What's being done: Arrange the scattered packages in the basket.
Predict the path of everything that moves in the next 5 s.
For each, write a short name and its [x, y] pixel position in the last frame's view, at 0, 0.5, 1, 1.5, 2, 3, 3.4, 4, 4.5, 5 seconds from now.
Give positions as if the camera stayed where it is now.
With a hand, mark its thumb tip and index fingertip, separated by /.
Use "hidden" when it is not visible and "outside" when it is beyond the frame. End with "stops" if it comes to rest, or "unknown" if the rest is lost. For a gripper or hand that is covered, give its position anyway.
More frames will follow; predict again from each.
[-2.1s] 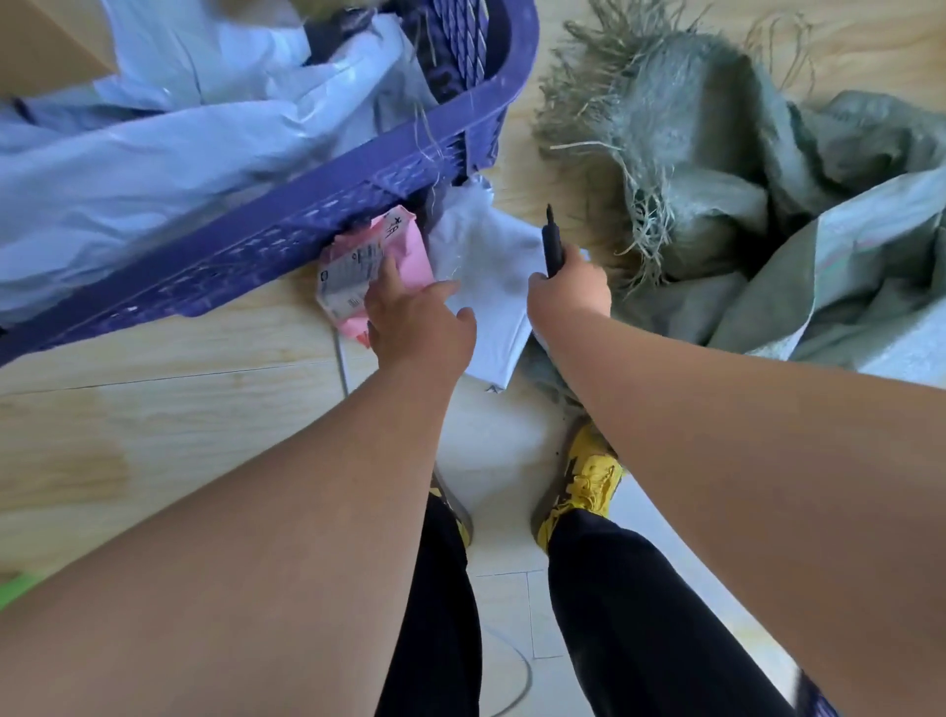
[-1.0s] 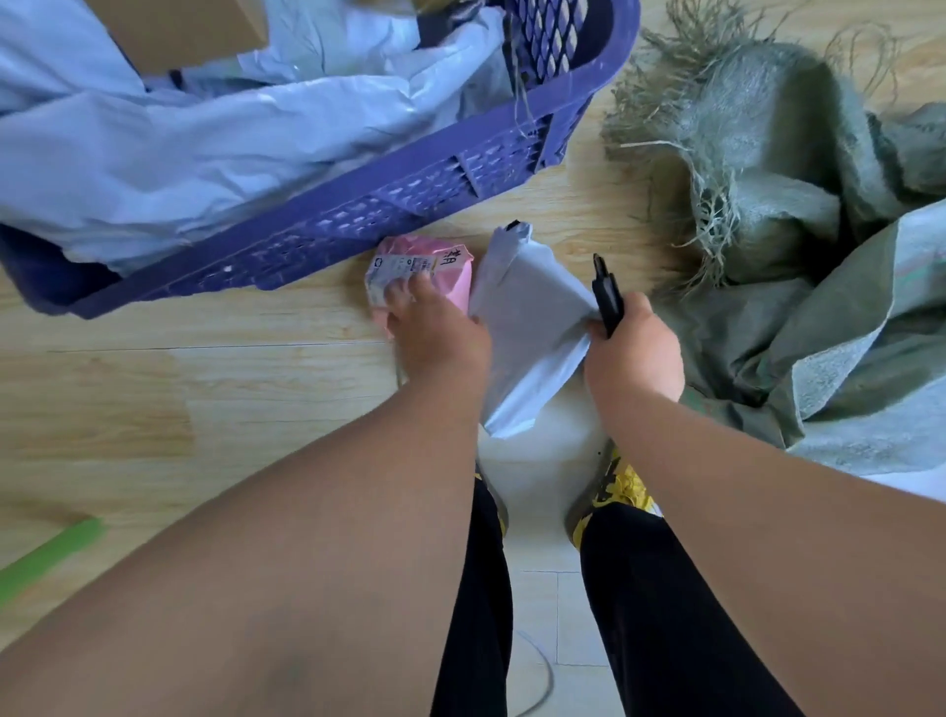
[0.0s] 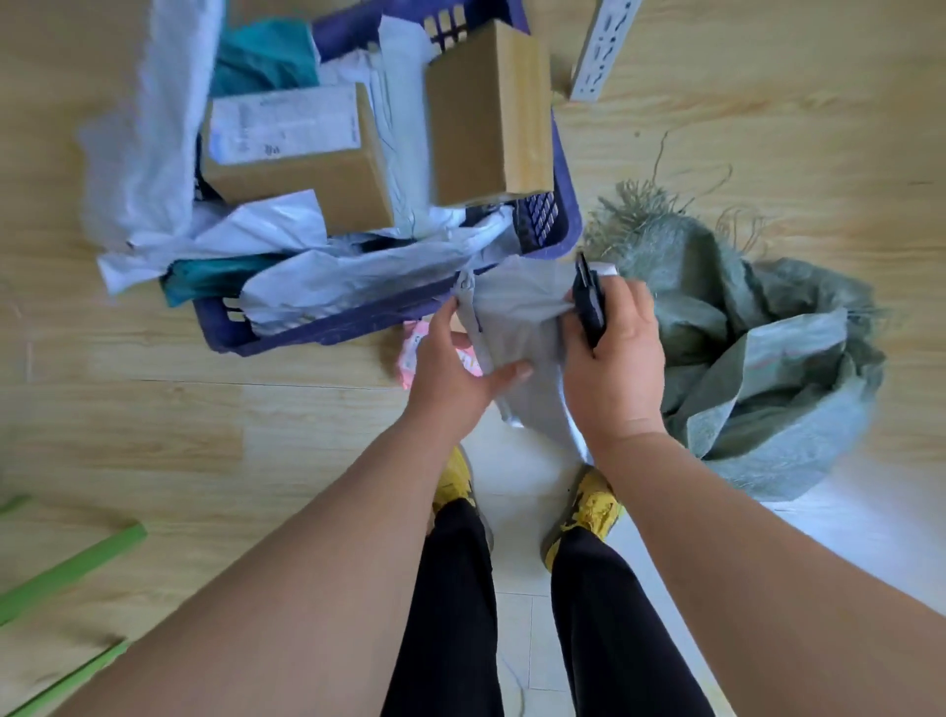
pink mailer package: [426, 352] [426, 352] [426, 352] [426, 352] [426, 352] [424, 356] [441, 361] [450, 374] [468, 356] [471, 371]
white padded mailer package: [529, 340] [417, 115] [432, 118] [390, 71] [375, 106] stops
black utility knife: [588, 300] outside [533, 178] [475, 147] [476, 335] [456, 360] [470, 358] [487, 378] [482, 367] [498, 349]
left hand: [536, 364]/[461, 298] [436, 137]/[347, 65] [466, 205]/[441, 139] [427, 202]/[390, 146] [412, 365]/[413, 333] [424, 373]/[417, 369] [446, 379]/[440, 373] [474, 420]/[452, 402] [482, 386]/[467, 377] [475, 402]/[468, 380]
right hand: [567, 310]/[569, 299] [508, 30]/outside [497, 197]/[497, 135] [447, 180]/[431, 133] [474, 348]/[464, 334] [460, 379]/[453, 365] [473, 382]/[468, 374] [486, 402]/[482, 383] [486, 386]/[482, 381] [508, 369]/[493, 337]

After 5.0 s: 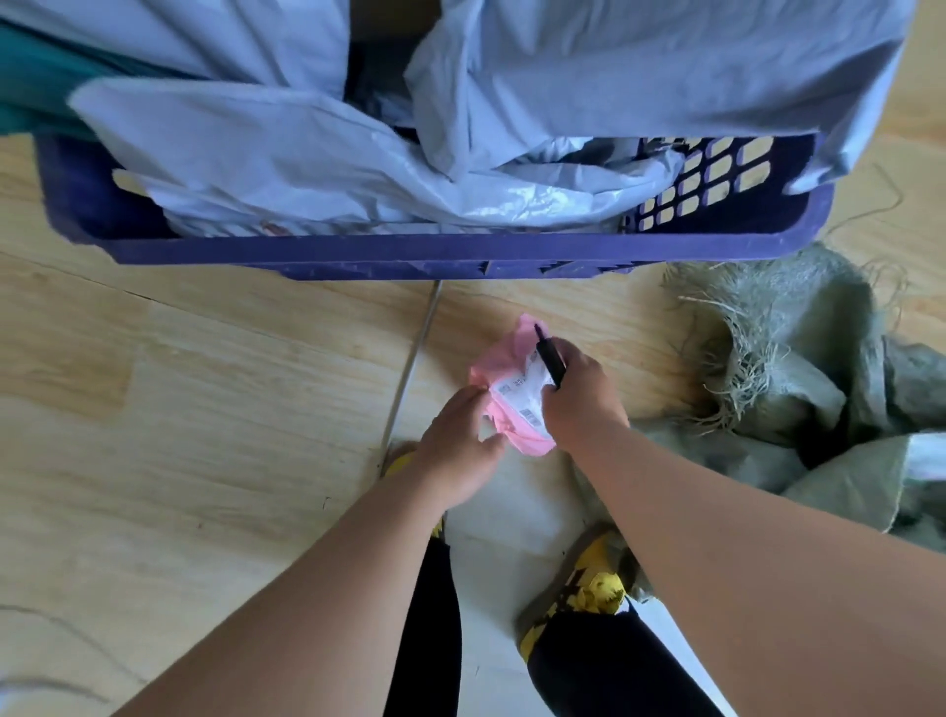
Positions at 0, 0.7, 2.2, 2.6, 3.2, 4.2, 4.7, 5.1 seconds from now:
pink mailer package: [517, 387] outside hidden hidden hidden hidden hidden hidden
black utility knife: [550, 358] [650, 535] hidden hidden hidden hidden hidden hidden
left hand: [503, 431]/[495, 390] outside/[482, 681] unknown
right hand: [559, 391]/[544, 337] [753, 679]/[658, 552] unknown

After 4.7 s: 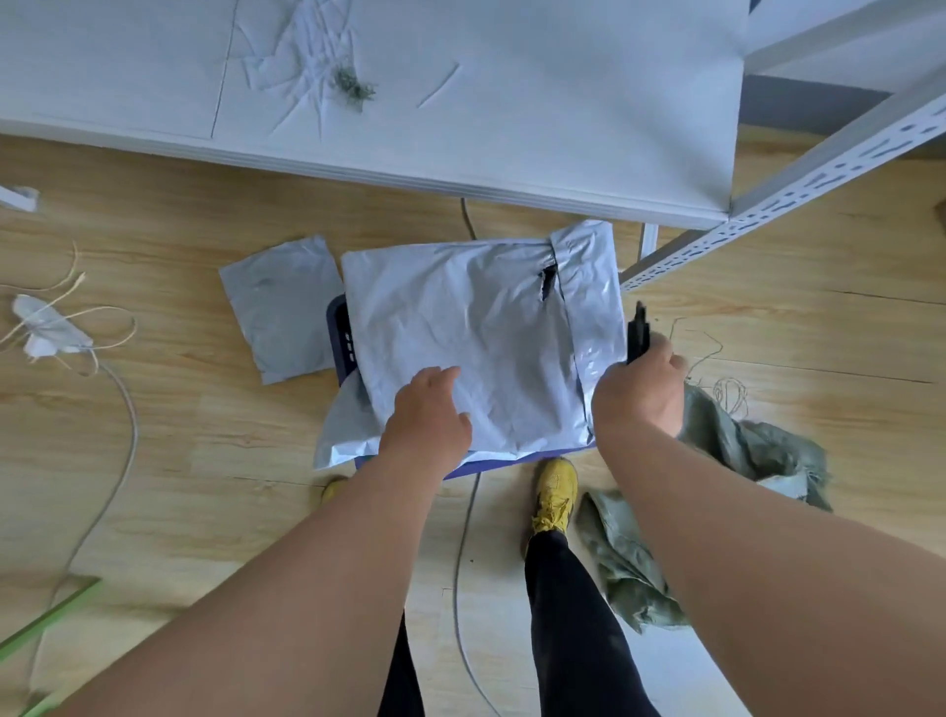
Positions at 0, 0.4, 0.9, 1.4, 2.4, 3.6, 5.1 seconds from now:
large gray mailer with a tear: [485, 343] [484, 337] [528, 338] [540, 358] [540, 358] [540, 358] [568, 340]
small flat gray mailer: [281, 308] [281, 308] [281, 308] [281, 308] [281, 308] [174, 374] [467, 339]
black utility knife: [639, 336] [523, 352] [342, 362] [245, 384] [295, 376] [247, 413] [514, 330]
left hand: [460, 405]/[451, 358] [438, 413]/[429, 367] [244, 433]/[234, 387] [102, 437]/[105, 399] [254, 384]/[247, 368] [223, 414]/[226, 406] [433, 368]/[461, 326]
right hand: [636, 368]/[650, 339] [547, 377]/[531, 337] [358, 388]/[350, 377] [234, 423]/[235, 408] [278, 381]/[294, 369] [215, 406]/[230, 414] [518, 351]/[514, 312]

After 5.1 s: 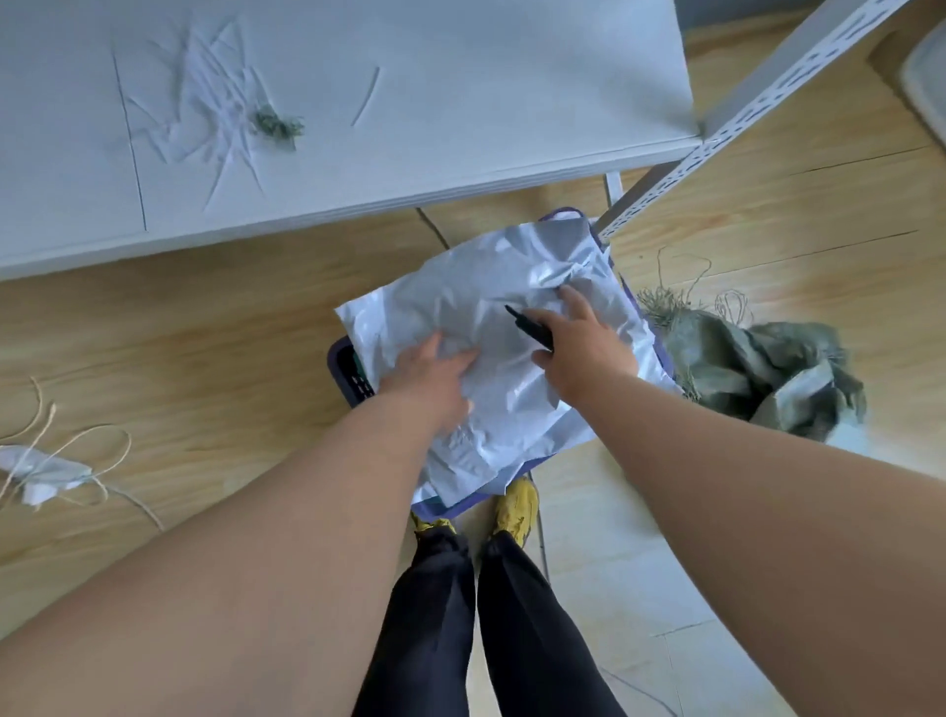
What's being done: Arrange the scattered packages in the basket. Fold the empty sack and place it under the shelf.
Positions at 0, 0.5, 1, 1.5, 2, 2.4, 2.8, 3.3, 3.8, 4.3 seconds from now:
large gray mailer with a tear: [599, 325] [588, 330] [586, 528] [586, 528] [586, 528] [586, 528] hidden hidden hidden hidden
small flat gray mailer: [480, 347] [476, 359] [474, 359] [511, 347] [492, 353] stops
green woven sack: [761, 377] [761, 377] [761, 377] [761, 377] [761, 377] [761, 377] [761, 377] [780, 408] outside outside
black utility knife: [532, 328] [522, 345] [562, 332] [688, 421] outside outside [931, 470] [865, 449] outside outside
left hand: [465, 394]/[476, 341] [461, 411]/[466, 361] [461, 423]/[459, 376] [585, 456]/[567, 408] outside outside/[923, 450] [863, 465]/[846, 446] [816, 445]/[784, 421] outside outside
right hand: [544, 348]/[526, 309] [530, 360]/[519, 325] [567, 357]/[561, 321] [688, 454]/[679, 437] outside outside [922, 475]/[902, 457] [852, 441]/[847, 437] outside outside

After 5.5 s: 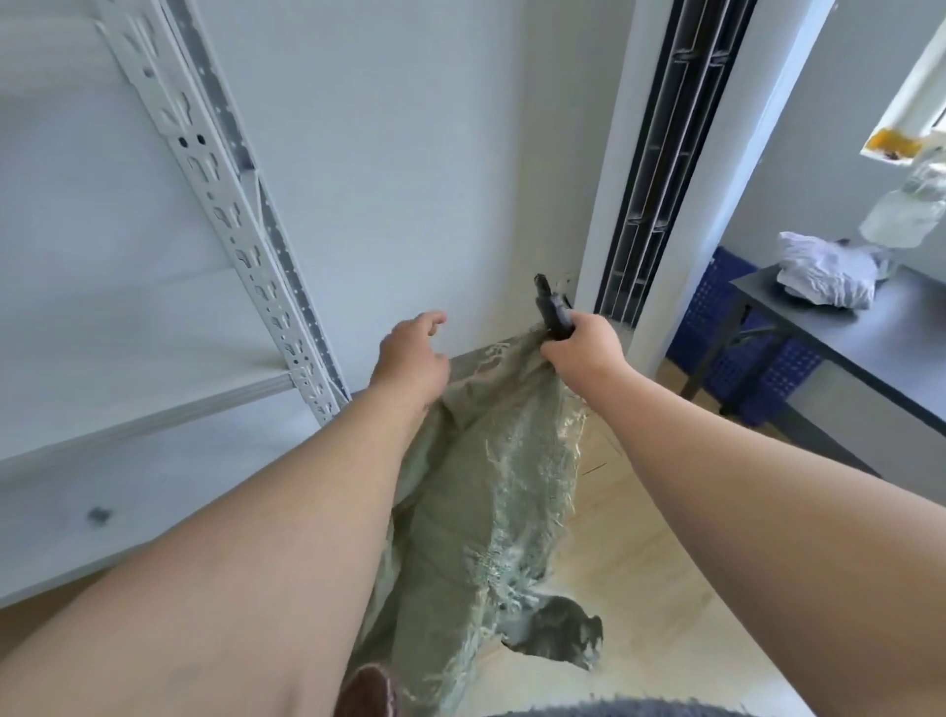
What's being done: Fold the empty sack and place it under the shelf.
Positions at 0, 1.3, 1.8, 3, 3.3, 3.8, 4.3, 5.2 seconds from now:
green woven sack: [480, 510] [458, 604] [435, 573] [441, 548] [434, 547] [436, 531] [478, 601] [439, 546]
black utility knife: [553, 310] [519, 421] [515, 464] [497, 462] [495, 454] [531, 441] [505, 457] [523, 485]
left hand: [436, 352]/[442, 314] [501, 484]/[450, 437] [400, 439]/[398, 424] [386, 439]/[406, 412] [363, 431]/[385, 402] [384, 459]/[380, 439] [375, 465]/[364, 468] [403, 427]/[409, 406]
right hand: [549, 349]/[541, 341] [485, 408]/[500, 414] [482, 481]/[482, 447] [482, 477]/[462, 448] [469, 453]/[466, 447] [517, 447]/[524, 446] [492, 453]/[496, 455] [494, 488]/[497, 470]

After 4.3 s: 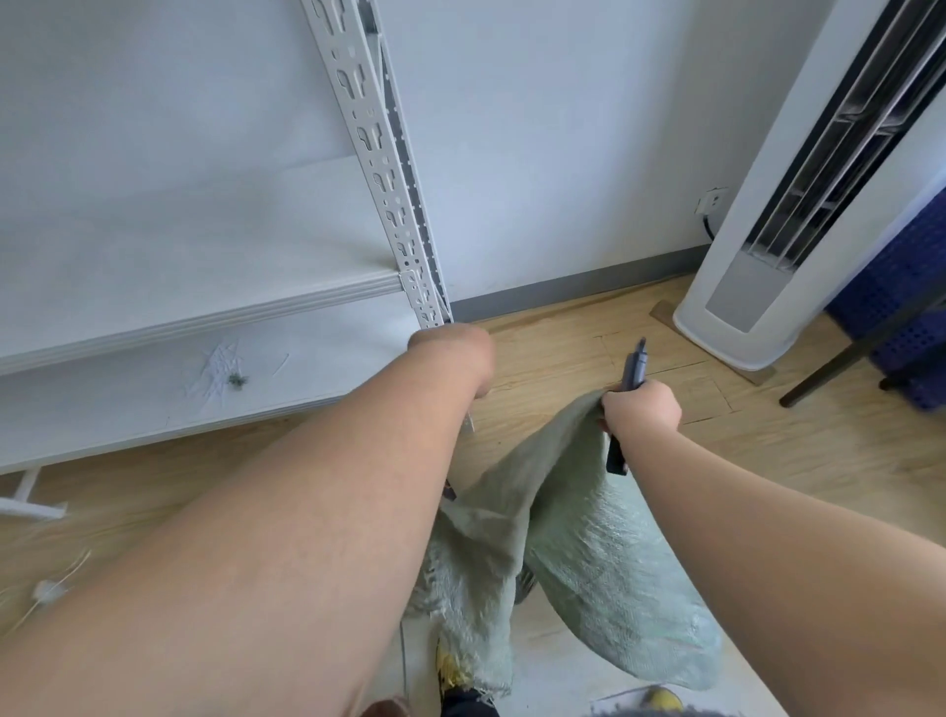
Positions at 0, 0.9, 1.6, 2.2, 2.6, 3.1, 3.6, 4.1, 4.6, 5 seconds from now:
green woven sack: [569, 540] [540, 479] [584, 504] [600, 478] [595, 481] [588, 480] [600, 441] [601, 453] [632, 481] [648, 490]
black utility knife: [627, 402] [642, 436] [619, 349] [690, 404] [667, 367] [629, 346] [678, 372] [642, 352] [719, 379] [802, 395]
left hand: [485, 389]/[473, 389] [519, 353]/[530, 330] [582, 400]/[557, 335] [554, 355]/[574, 360] [561, 419]/[587, 405] [619, 394]/[558, 331] [567, 383]/[591, 369] [595, 356]/[594, 295] [573, 318]/[583, 314] [566, 315]/[585, 317]
right hand: [612, 395]/[616, 398] [608, 434]/[613, 414] [603, 369]/[596, 362] [684, 421]/[673, 385] [651, 371]/[643, 359] [620, 373]/[596, 359] [627, 346]/[640, 344] [606, 361]/[608, 352] [666, 362]/[668, 346] [801, 433]/[792, 413]

